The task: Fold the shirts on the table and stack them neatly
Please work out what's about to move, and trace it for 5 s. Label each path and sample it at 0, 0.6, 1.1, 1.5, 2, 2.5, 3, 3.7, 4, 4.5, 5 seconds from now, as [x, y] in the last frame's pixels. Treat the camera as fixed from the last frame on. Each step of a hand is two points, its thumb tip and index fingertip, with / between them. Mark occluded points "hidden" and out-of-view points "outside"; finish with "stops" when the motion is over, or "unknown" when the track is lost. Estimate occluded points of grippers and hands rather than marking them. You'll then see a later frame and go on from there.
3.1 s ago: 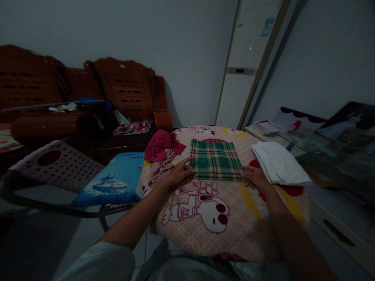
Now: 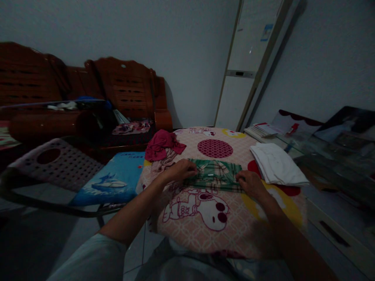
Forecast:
left hand: [196, 173]/[196, 176] [211, 175]/[216, 171] [216, 182]/[220, 180] [216, 180]/[221, 175] [220, 184]/[224, 173] [220, 185]/[225, 173] [212, 170]/[217, 164] [190, 158]/[191, 158] [192, 160]/[190, 159] [192, 162]/[190, 159] [194, 160]/[186, 166]
right hand: [240, 179]/[236, 181] [226, 175]/[227, 177] [230, 173]/[228, 175] [229, 178]/[227, 180] [224, 175]/[220, 172] [230, 176]/[235, 185] [241, 170]/[240, 169] [241, 168]/[239, 164] [236, 167]/[236, 164] [235, 167]/[237, 164] [235, 171]/[239, 174]

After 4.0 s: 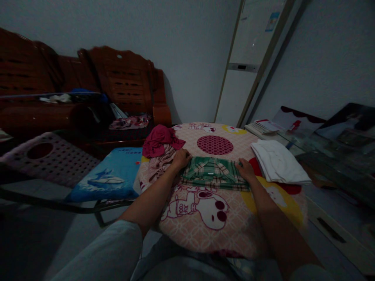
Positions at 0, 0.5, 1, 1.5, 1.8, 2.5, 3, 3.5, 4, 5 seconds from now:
green plaid shirt: [213, 173] [213, 173] [213, 173] [214, 172] [215, 171] [287, 152] [282, 161] stops
magenta shirt: [161, 140] [161, 140] [161, 140] [161, 140] [161, 140] [161, 140] [161, 140] [161, 139] [162, 139] [218, 160]
left hand: [190, 156]/[189, 156] [190, 158]/[189, 155] [193, 157]/[184, 163] [193, 162]/[184, 165] [194, 158]/[191, 159] [273, 127]/[276, 118] [235, 160]/[239, 154] unknown
right hand: [236, 164]/[236, 161] [235, 164]/[237, 161] [235, 169]/[238, 171] [236, 170]/[237, 169] [241, 169]/[241, 167] [303, 171]/[303, 176] [271, 162]/[269, 167] [225, 166]/[224, 167] [227, 166]/[225, 168] [248, 161]/[247, 157]

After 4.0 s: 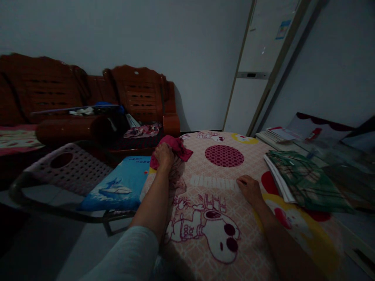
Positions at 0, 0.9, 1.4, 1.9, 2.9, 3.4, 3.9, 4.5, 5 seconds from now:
magenta shirt: [171, 149] [228, 174] [231, 175] [229, 166] [220, 166] [225, 167] [225, 168] [224, 166] [234, 171]
left hand: [170, 148]/[169, 147] [202, 160]/[202, 154] [204, 157]/[200, 161] [183, 141]/[184, 144] [197, 161]/[200, 156] [197, 163]/[196, 164] [198, 162]/[198, 157] [198, 156]/[197, 156] [199, 159]/[203, 151]
right hand: [238, 181]/[236, 183] [262, 176]/[262, 171] [268, 176]/[268, 175] [279, 168]/[278, 167] [238, 178]/[234, 174] [258, 172]/[255, 169] [251, 173]/[253, 179] [253, 176]/[251, 174] [275, 172]/[277, 172]

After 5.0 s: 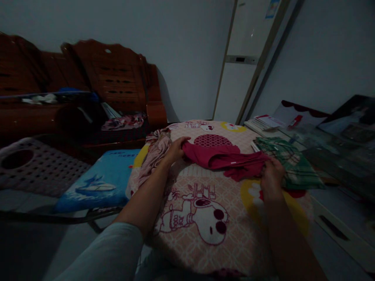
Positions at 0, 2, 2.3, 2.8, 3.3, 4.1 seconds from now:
magenta shirt: [223, 159] [222, 188] [214, 138] [210, 141] stops
left hand: [187, 149]/[191, 141] [197, 184]/[202, 176] [187, 134]/[182, 124] [194, 148]/[193, 151] [201, 156]/[202, 156] [204, 158]/[205, 158]
right hand: [261, 158]/[262, 158] [242, 181]/[239, 171] [248, 137]/[255, 126] [229, 159]/[225, 154] [222, 163]/[218, 161] [225, 166]/[219, 163]

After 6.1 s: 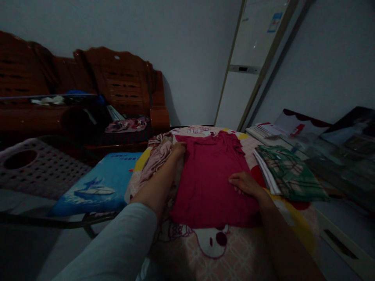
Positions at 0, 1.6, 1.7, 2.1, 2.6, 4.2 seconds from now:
left hand: [187, 148]/[189, 145] [202, 147]/[204, 146] [202, 143]/[203, 137] [189, 145]/[191, 143] [183, 154]/[184, 152] [184, 154]/[182, 158]
right hand: [229, 181]/[231, 186] [228, 180]/[229, 185] [229, 180]/[229, 185] [230, 180]/[230, 185] [191, 217]/[189, 211] [213, 187]/[210, 187]

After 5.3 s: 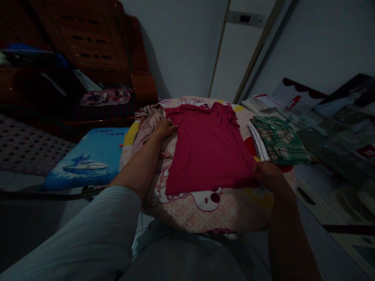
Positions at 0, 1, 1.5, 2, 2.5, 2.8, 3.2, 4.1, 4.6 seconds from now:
right hand: [258, 171]/[255, 173] [229, 184]/[226, 188] [194, 189]/[192, 190] [194, 195]/[193, 196] [187, 194]/[191, 197] [186, 191]/[187, 194] [177, 182]/[174, 186] [162, 202]/[166, 194] [170, 193]/[168, 193]

